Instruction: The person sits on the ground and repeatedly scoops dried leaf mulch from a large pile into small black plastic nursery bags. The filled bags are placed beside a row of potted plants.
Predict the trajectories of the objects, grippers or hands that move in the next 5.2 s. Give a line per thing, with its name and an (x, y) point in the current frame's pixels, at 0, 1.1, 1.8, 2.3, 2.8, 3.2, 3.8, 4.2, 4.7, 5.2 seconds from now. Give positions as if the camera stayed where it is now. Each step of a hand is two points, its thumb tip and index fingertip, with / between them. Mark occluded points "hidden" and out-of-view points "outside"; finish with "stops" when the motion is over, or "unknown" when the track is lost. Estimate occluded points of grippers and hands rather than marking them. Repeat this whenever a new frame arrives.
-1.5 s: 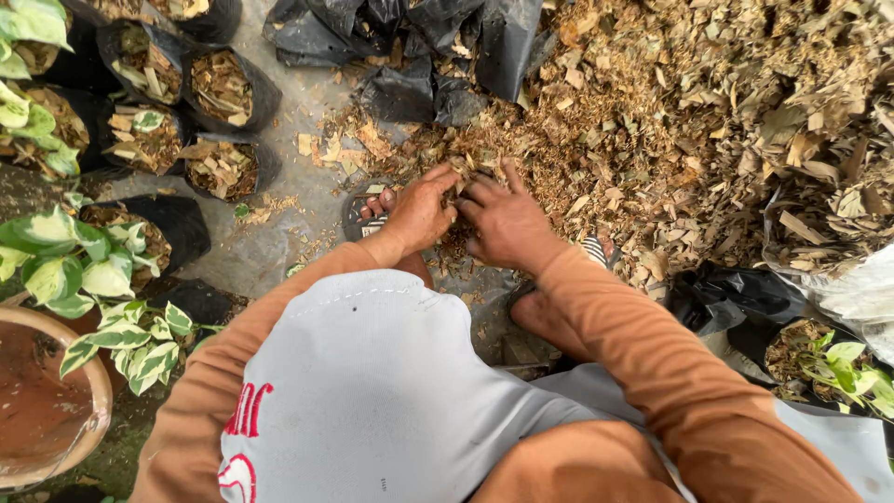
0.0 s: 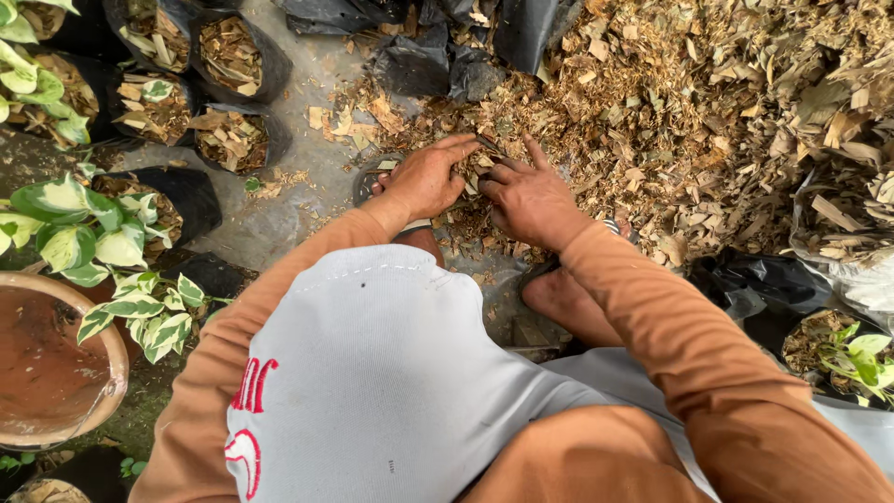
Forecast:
black plastic nursery bag: (475, 168) (475, 172) (477, 164) (481, 146) (474, 162) (475, 158) (388, 126) (308, 14) (286, 6) (286, 6)
left hand: (454, 181)/(473, 142) (454, 177)/(471, 155) (450, 179)/(477, 150) (459, 174)/(465, 153) (446, 167)/(442, 157) (443, 171)/(461, 146) (368, 148)/(365, 109) (305, 35)/outside (423, 63)/(428, 38) (399, 88)/(382, 65)
right hand: (498, 210)/(480, 183) (488, 214)/(478, 181) (468, 206)/(466, 169) (483, 182)/(476, 182) (508, 177)/(502, 168) (476, 215)/(470, 187) (517, 200)/(507, 179) (505, 226)/(496, 205) (475, 246)/(453, 230) (546, 202)/(543, 178)

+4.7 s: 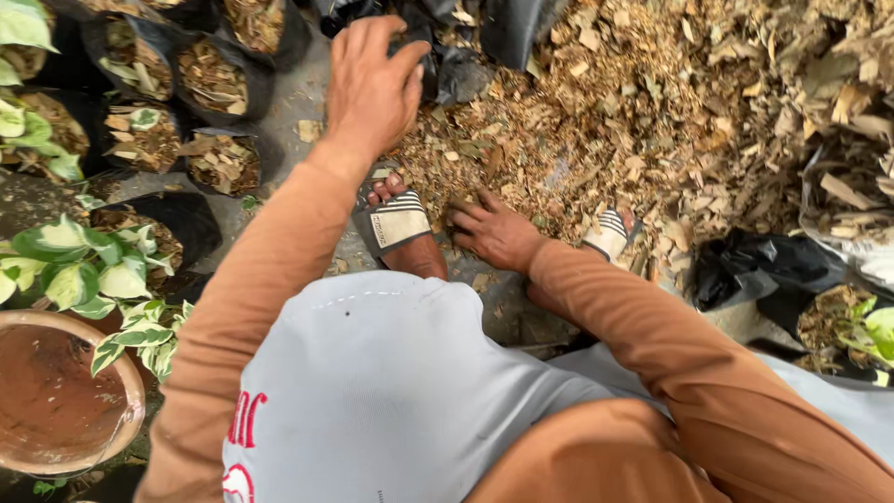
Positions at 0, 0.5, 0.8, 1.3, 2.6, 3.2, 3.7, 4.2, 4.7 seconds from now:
black plastic nursery bag: (422, 73) (404, 81) (359, 96) (421, 162) (465, 175) (477, 158) (472, 165) (456, 146) (493, 161)
handful of dried leaf mulch: hidden hidden hidden hidden (561, 148) (551, 180) (473, 143) (474, 162) (474, 162)
left hand: (408, 70)/(410, 44) (386, 96)/(367, 73) (318, 86)/(317, 74) (389, 153)/(388, 139) (437, 184)/(450, 147) (451, 184)/(458, 130) (459, 190)/(464, 136) (434, 178)/(437, 117) (466, 182)/(478, 126)
right hand: (476, 248)/(453, 233) (546, 198)/(541, 174) (540, 235)/(534, 218) (598, 192)/(608, 196) (535, 181)/(550, 130) (558, 150)/(548, 148) (493, 182)/(482, 140) (510, 151)/(483, 136) (516, 238)/(493, 203)

